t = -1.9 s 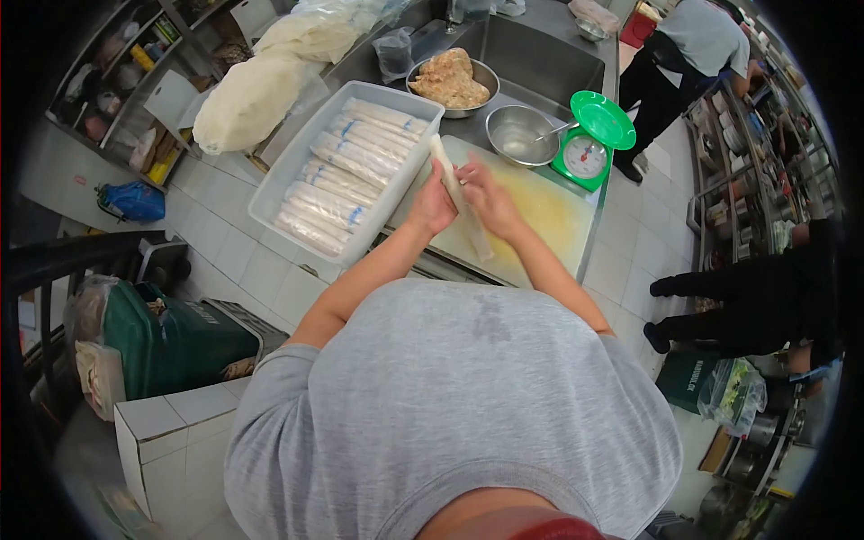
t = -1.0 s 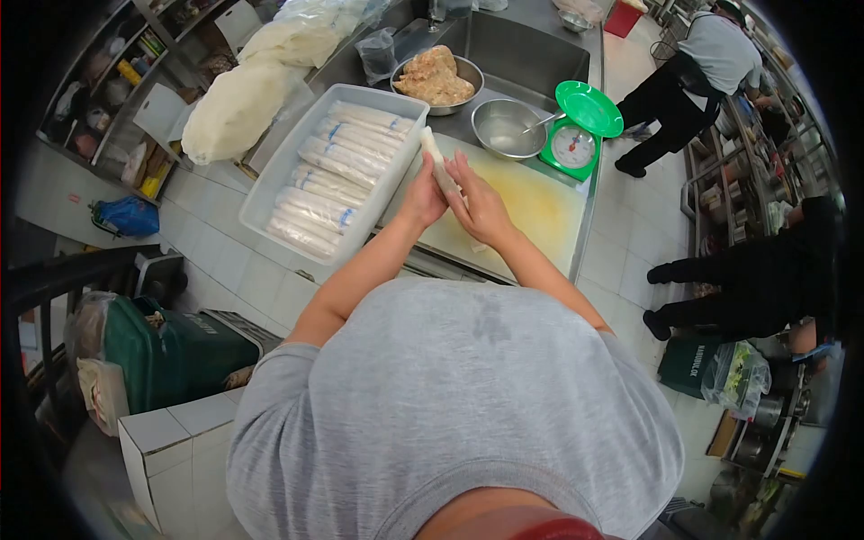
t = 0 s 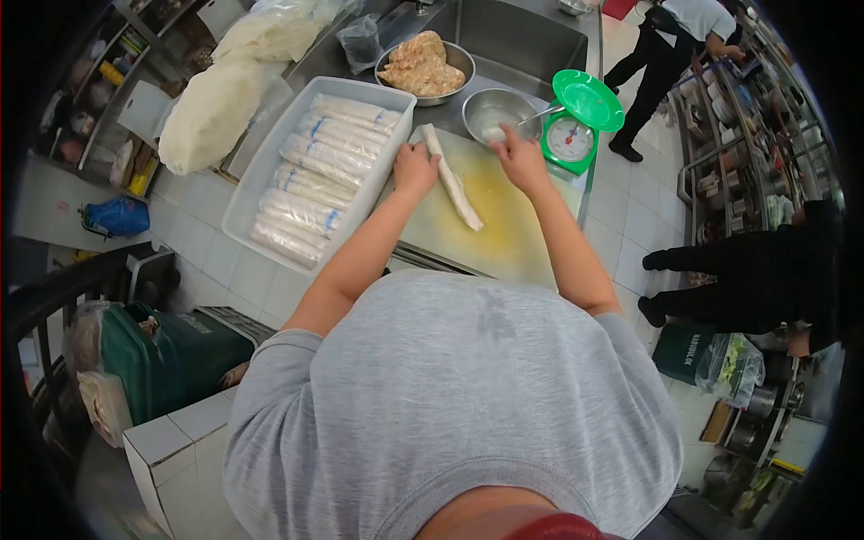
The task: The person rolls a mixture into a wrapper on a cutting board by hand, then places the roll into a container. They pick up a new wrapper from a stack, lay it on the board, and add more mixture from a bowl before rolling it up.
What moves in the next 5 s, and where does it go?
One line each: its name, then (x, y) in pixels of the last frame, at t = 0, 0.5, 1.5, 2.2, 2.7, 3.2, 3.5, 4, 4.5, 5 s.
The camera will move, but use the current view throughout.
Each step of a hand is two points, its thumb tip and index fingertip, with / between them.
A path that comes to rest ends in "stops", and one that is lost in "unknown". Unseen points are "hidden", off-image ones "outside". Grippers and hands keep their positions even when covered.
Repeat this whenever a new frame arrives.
filled spring roll: (450, 180) (449, 180) (436, 178) (436, 174) (435, 171) (455, 201) (473, 215) (476, 159) (445, 174) (476, 187)
left hand: (433, 155)/(424, 148) (446, 195)/(447, 177) (432, 199)/(432, 183) (426, 193)/(432, 181) (417, 189)/(427, 169) (438, 168)/(447, 177) (454, 142)/(457, 157) (509, 131)/(495, 148) (484, 147)/(475, 162) (509, 178)/(503, 181)
right hand: (493, 144)/(502, 129) (461, 177)/(457, 154) (439, 220)/(440, 185) (433, 195)/(437, 164) (436, 182)/(440, 155) (453, 185)/(444, 189) (479, 206)/(470, 216) (503, 160)/(525, 152) (485, 161)/(507, 149) (504, 179)/(514, 155)

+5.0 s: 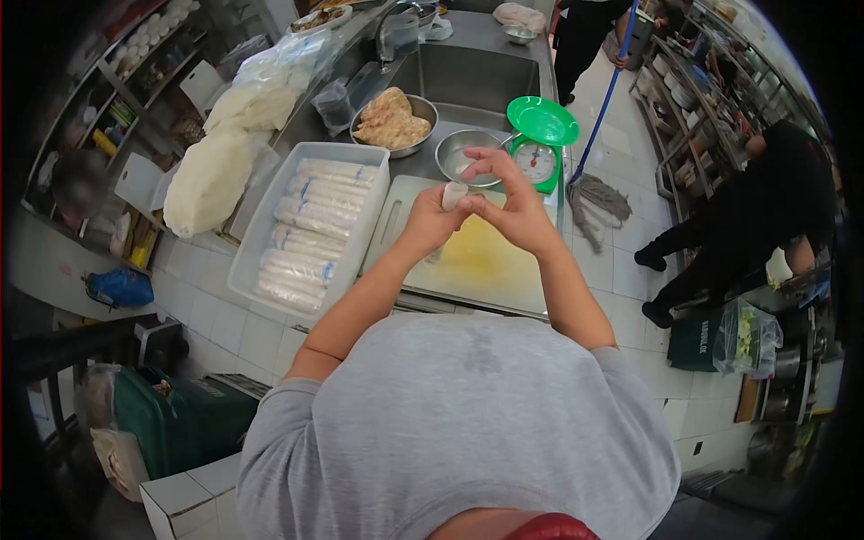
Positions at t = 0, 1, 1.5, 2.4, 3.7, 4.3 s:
filled spring roll: (447, 216) (499, 209) (492, 202) (492, 208) (466, 205) (523, 208)
left hand: (473, 202)/(469, 207) (272, 60)/(276, 17) (264, 90)/(264, 42) (264, 95)/(256, 41) (489, 177)/(488, 192) (542, 198)/(527, 206)
right hand: (463, 201)/(468, 179) (477, 222)/(478, 205) (468, 216)/(468, 200) (472, 222)/(472, 203) (500, 222)/(518, 188) (511, 243)/(542, 201)

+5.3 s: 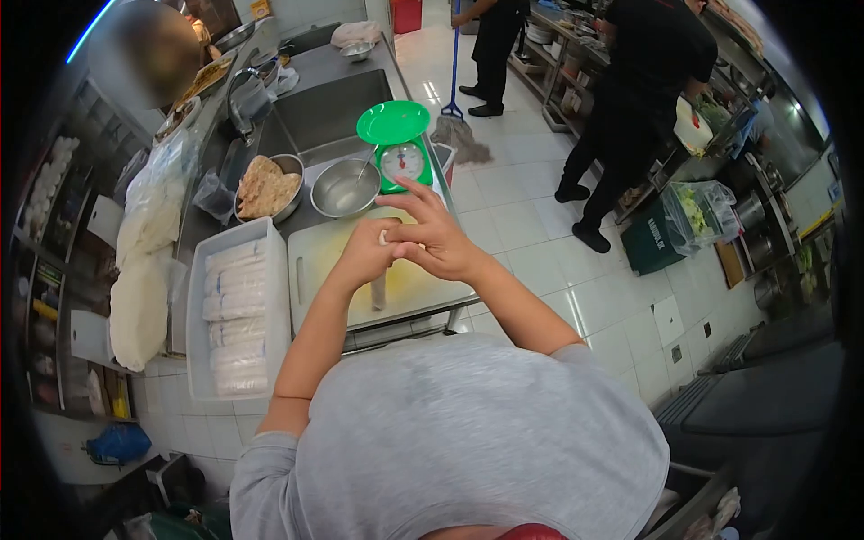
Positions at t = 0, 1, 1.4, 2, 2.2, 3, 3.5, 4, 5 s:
filled spring roll: (382, 259) (345, 249) (353, 237) (387, 219) (389, 215) (339, 249) (339, 245) (406, 229) (446, 226)
left hand: (405, 246)/(400, 249) (352, 204)/(350, 227) (372, 203)/(359, 214) (375, 178)/(374, 173) (334, 196)/(354, 186) (322, 221)/(340, 217) (318, 222)/(338, 218) (408, 187)/(402, 193) (451, 234)/(447, 219)
right hand: (393, 254)/(389, 242) (554, 232)/(567, 226) (586, 262)/(598, 257) (378, 229)/(371, 211) (386, 189)/(370, 202) (341, 277)/(337, 233) (346, 297)/(336, 249) (413, 268)/(410, 253) (454, 227)/(453, 218)

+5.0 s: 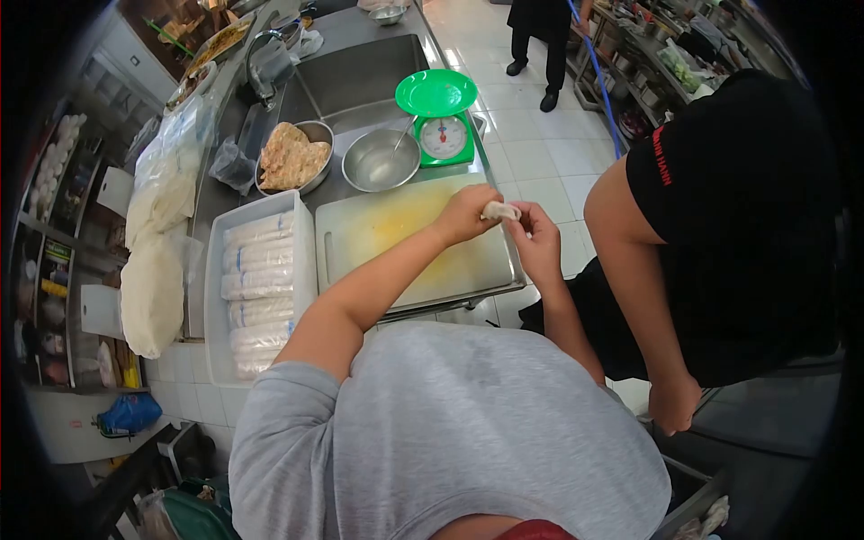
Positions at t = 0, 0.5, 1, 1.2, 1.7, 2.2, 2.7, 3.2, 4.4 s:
filled spring roll: (497, 213) (479, 210) (501, 230) (498, 231) (497, 281) (496, 280) (469, 319) (440, 379) (400, 336)
left hand: (499, 221)/(497, 205) (497, 186)/(488, 190) (498, 180)/(484, 190) (504, 186)/(488, 187) (498, 188)/(485, 187) (492, 205)/(480, 207) (490, 234)/(481, 236) (483, 247)/(465, 260) (376, 201)/(392, 222)
right hand: (509, 217)/(508, 208) (467, 239)/(480, 190) (475, 245)/(507, 187) (472, 267)/(482, 207) (453, 265)/(466, 198) (455, 234)/(466, 205) (522, 260)/(475, 226) (526, 246)/(462, 232) (415, 269)/(413, 228)

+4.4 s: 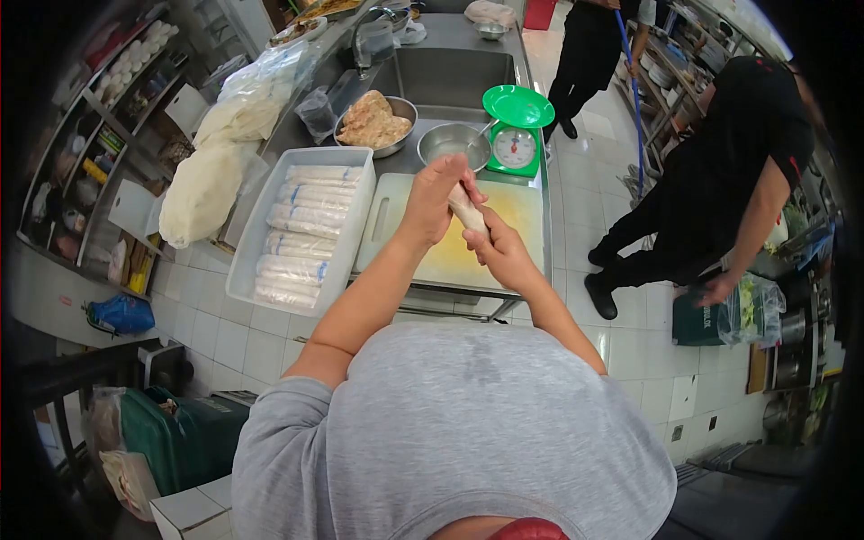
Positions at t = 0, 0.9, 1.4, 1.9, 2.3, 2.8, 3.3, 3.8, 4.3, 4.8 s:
filled spring roll: (468, 216) (537, 217) (528, 228) (517, 231) stops
thin torn wrapper sheet: (201, 192) (201, 192) (201, 192) (201, 192) (201, 192) (199, 192) (208, 202) (265, 175) (446, 231) (452, 230)
thin round wrapper sheet: hidden hidden hidden hidden hidden hidden (192, 204) (251, 176) (447, 232) (451, 233)
left hand: (457, 155)/(463, 179) (459, 117)/(495, 118) (415, 130)/(443, 128) (261, 190)/(280, 176) (199, 263)/(211, 250) (181, 227)/(177, 234) (187, 241)/(185, 245) (202, 199)/(190, 189) (400, 245)/(384, 239) (406, 249)/(408, 242)
right hand: (465, 236)/(472, 203) (536, 202)/(528, 201) (520, 249)/(533, 240) (482, 212)/(497, 186) (325, 226)/(312, 192) (270, 212)/(252, 193) (208, 168)/(211, 142) (282, 110)/(284, 111) (484, 219)/(494, 207) (425, 242)/(429, 238)

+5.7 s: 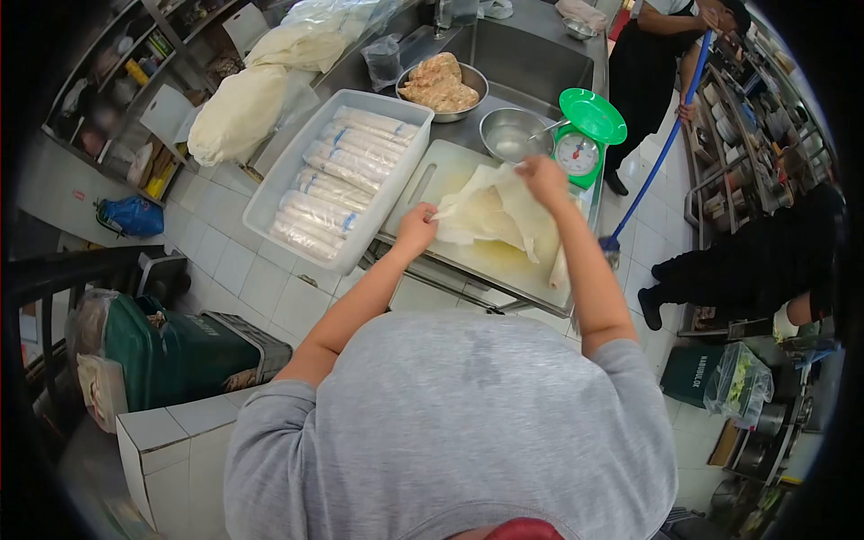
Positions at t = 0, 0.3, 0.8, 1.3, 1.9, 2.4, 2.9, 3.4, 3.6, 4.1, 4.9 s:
thin torn wrapper sheet: (499, 200) (573, 169) (557, 98) outside (304, 38) stops
left hand: (436, 223)/(433, 212) (428, 224)/(424, 212) (441, 231)/(416, 200) (358, 199)/(357, 177) (446, 209)/(440, 192) (508, 232)/(491, 198) (485, 145)/(498, 141) (437, 202)/(427, 199) (436, 218)/(428, 217) (436, 236)/(425, 234) (444, 219)/(432, 219)
right hand: (518, 170)/(524, 167) (602, 138)/(608, 140) (542, 43)/(548, 54) outside (504, 188)/(513, 188) (524, 186)/(516, 194) (545, 206)/(518, 198) (530, 226)/(544, 218) (533, 220)/(542, 215) (541, 231)/(549, 219) (510, 181)/(523, 161)

